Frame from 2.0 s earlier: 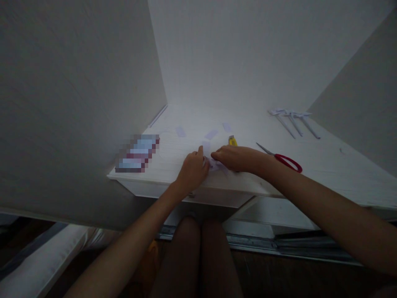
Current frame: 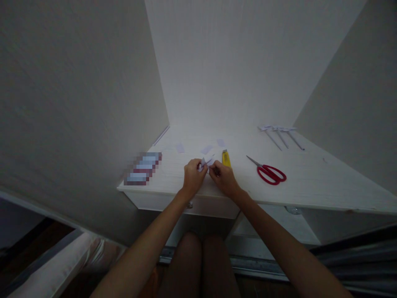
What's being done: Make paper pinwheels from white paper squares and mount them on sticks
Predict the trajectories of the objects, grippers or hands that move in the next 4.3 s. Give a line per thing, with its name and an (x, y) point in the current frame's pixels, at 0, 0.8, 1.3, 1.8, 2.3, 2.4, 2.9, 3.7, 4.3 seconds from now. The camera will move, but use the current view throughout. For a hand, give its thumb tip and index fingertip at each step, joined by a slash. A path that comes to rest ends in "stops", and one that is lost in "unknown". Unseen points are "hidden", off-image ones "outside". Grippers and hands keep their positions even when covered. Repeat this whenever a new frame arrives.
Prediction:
right hand: (210, 169)/(211, 173) (206, 168)/(207, 172) (205, 165)/(209, 168) (207, 168)/(206, 172) (205, 166)/(210, 168) (205, 166)/(209, 168) (205, 168)/(206, 170) (204, 166)/(208, 168) (204, 165)/(208, 163)

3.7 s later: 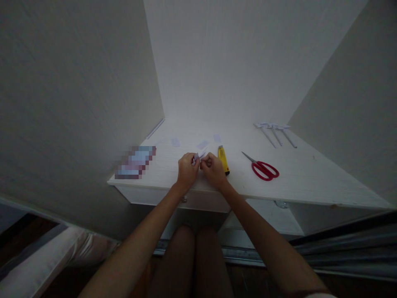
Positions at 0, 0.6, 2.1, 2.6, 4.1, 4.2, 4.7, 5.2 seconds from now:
white paper pinwheel head: (198, 158) (198, 158) (214, 137) (230, 131) (251, 129) (251, 129) (256, 126) (255, 126)
white paper stick: (156, 128) (156, 128) (160, 125) (190, 119) (226, 140) (227, 140) (232, 136) (231, 137)
left hand: (197, 159)/(198, 163) (198, 158)/(197, 163) (160, 134)/(156, 132) (178, 130)/(179, 130) (199, 158)/(203, 154) (200, 157)/(203, 154) (202, 157)/(211, 146) (201, 157)/(211, 148)
right hand: (200, 161)/(204, 163) (200, 160)/(204, 158) (217, 138)/(217, 139) (232, 134)/(231, 134) (256, 130)/(254, 130) (255, 130)/(254, 130) (251, 130)/(251, 130) (249, 131)/(249, 130)

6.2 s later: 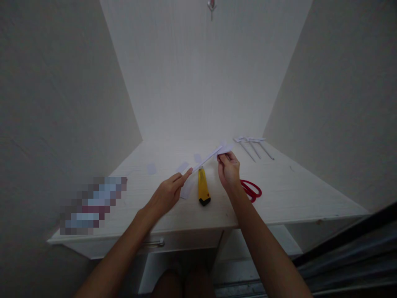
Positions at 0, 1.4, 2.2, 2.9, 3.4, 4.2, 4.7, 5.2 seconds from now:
white paper pinwheel head: (223, 150) (178, 133) (224, 139) (226, 139) (228, 143) stops
white paper stick: (206, 161) (181, 168) (234, 152) stops
left hand: (181, 183)/(193, 168) (185, 177)/(188, 174) (195, 185)/(197, 178) (188, 189)/(191, 181) (137, 205)/(140, 193) (105, 210)/(94, 212) stops
right hand: (220, 153)/(222, 151) (182, 193)/(182, 198) (238, 155)/(240, 155) (236, 149)/(238, 150) (208, 183)/(206, 181) (211, 184)/(209, 183) stops

